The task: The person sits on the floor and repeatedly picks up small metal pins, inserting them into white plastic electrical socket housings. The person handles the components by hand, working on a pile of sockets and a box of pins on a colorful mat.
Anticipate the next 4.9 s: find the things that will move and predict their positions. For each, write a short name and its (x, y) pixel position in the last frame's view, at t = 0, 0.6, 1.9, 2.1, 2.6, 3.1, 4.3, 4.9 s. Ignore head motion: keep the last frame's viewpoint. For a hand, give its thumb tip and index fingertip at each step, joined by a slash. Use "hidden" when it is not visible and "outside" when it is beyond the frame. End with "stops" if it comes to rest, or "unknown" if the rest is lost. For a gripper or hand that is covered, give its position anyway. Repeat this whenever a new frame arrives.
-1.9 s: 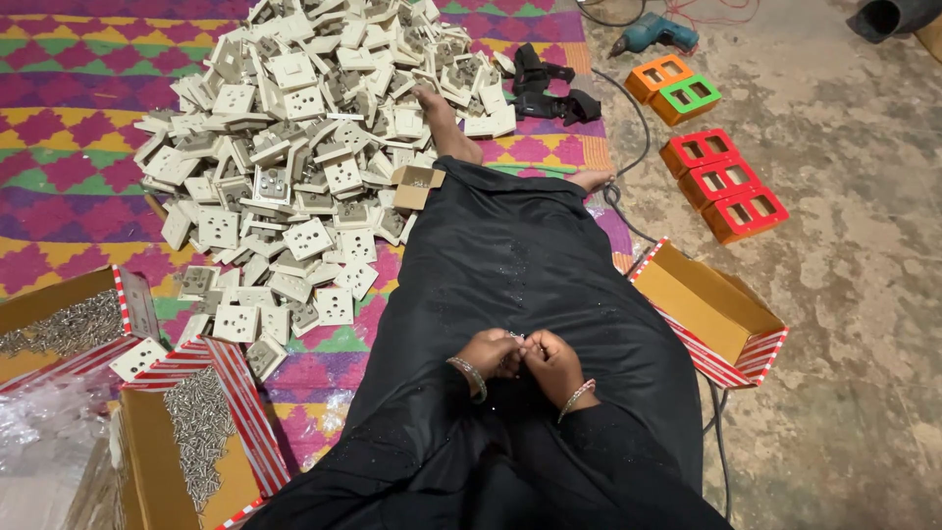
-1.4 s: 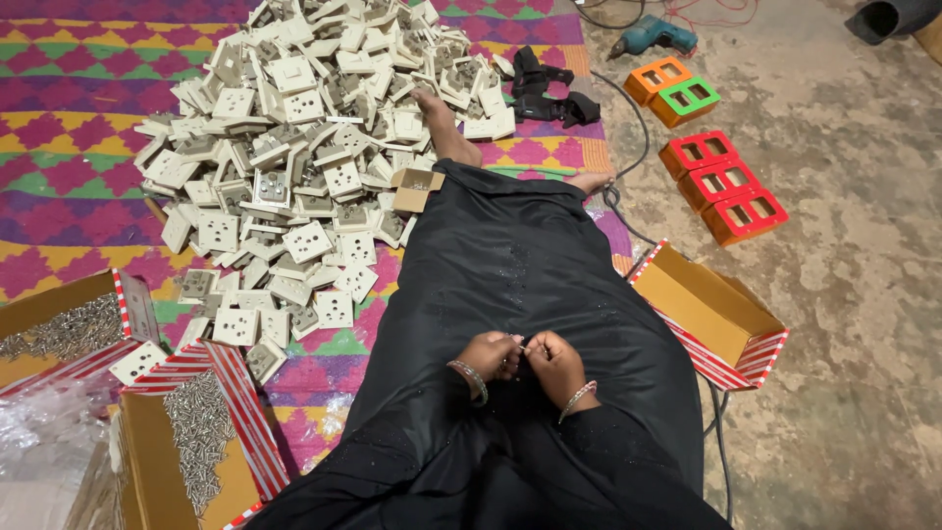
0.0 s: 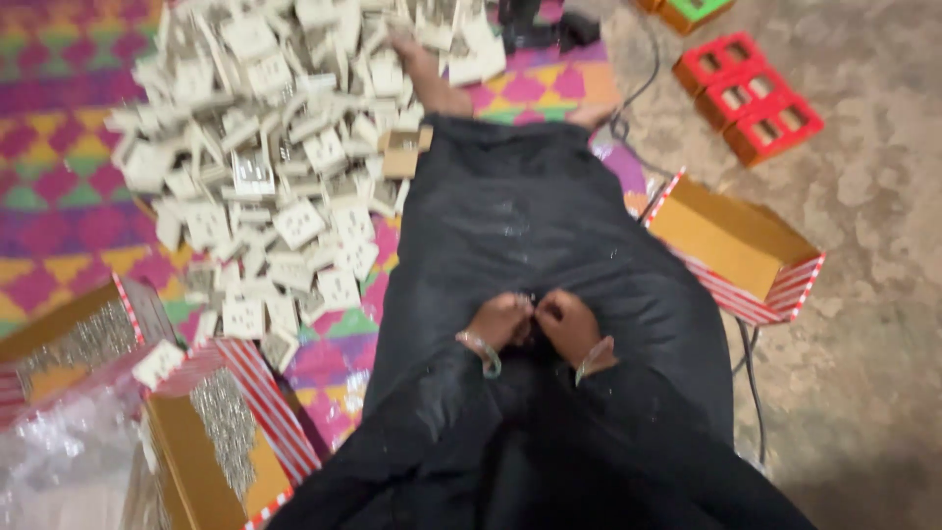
handful of small metal pins: (527, 303) (514, 320) (511, 318) (515, 318) (518, 314) stops
left hand: (526, 301)/(529, 310) (514, 289)/(524, 299) (517, 285)/(527, 299) (521, 284)/(528, 298) stops
right hand: (539, 310)/(542, 305) (526, 303)/(520, 303) (523, 312)/(531, 320) (526, 315)/(531, 314) (533, 316)/(537, 315) (544, 305)/(546, 302) stops

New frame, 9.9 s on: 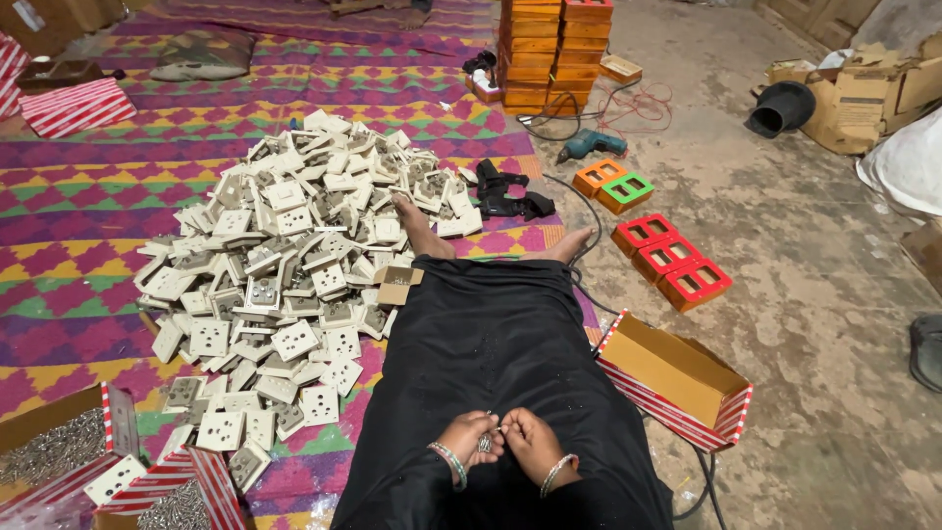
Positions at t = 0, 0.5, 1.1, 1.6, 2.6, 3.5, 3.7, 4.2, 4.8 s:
right hand: (505, 428)/(505, 431) (507, 430)/(505, 429) (508, 429)/(506, 429) (508, 430)/(507, 428) (508, 421)/(507, 421) (507, 426)/(506, 425) (505, 429)/(505, 428) (506, 430)/(503, 429) (488, 444)/(484, 440)

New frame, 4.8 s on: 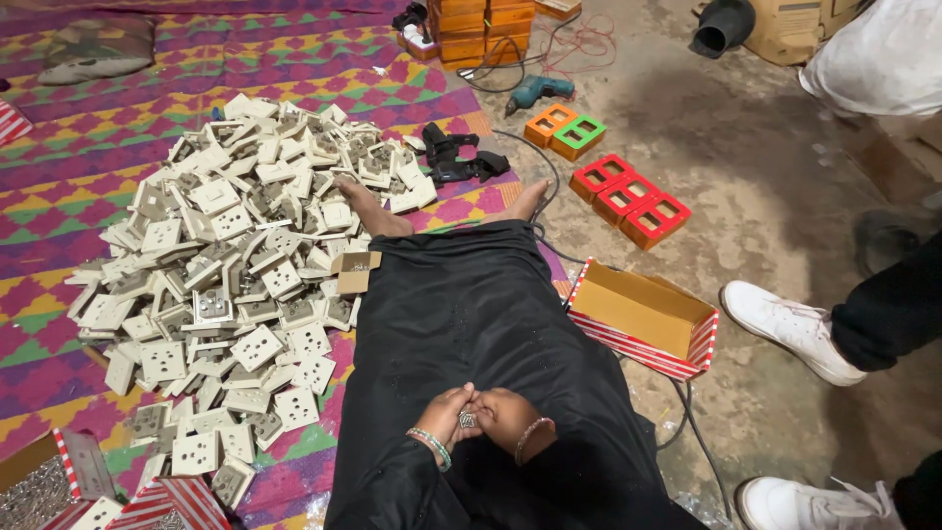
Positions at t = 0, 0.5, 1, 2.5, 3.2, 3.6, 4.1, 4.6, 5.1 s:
right hand: (476, 414)/(472, 410) (472, 417)/(473, 413) (470, 419)/(473, 418) (470, 417)/(470, 416) (481, 398)/(478, 400) stops

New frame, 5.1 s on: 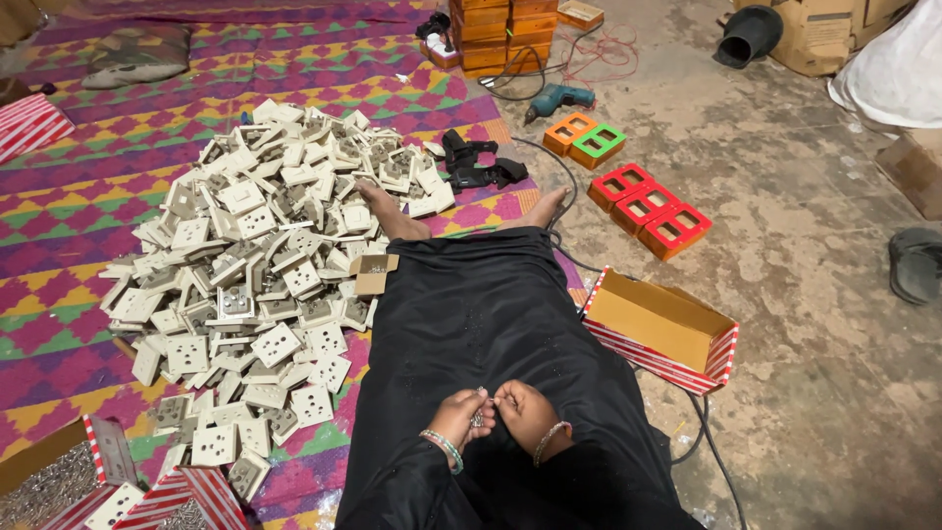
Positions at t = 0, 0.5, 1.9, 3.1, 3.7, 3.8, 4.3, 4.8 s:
right hand: (498, 400)/(499, 400) (501, 399)/(501, 398) (488, 418)/(492, 418) (491, 405)/(489, 404) (495, 411)/(495, 411) stops

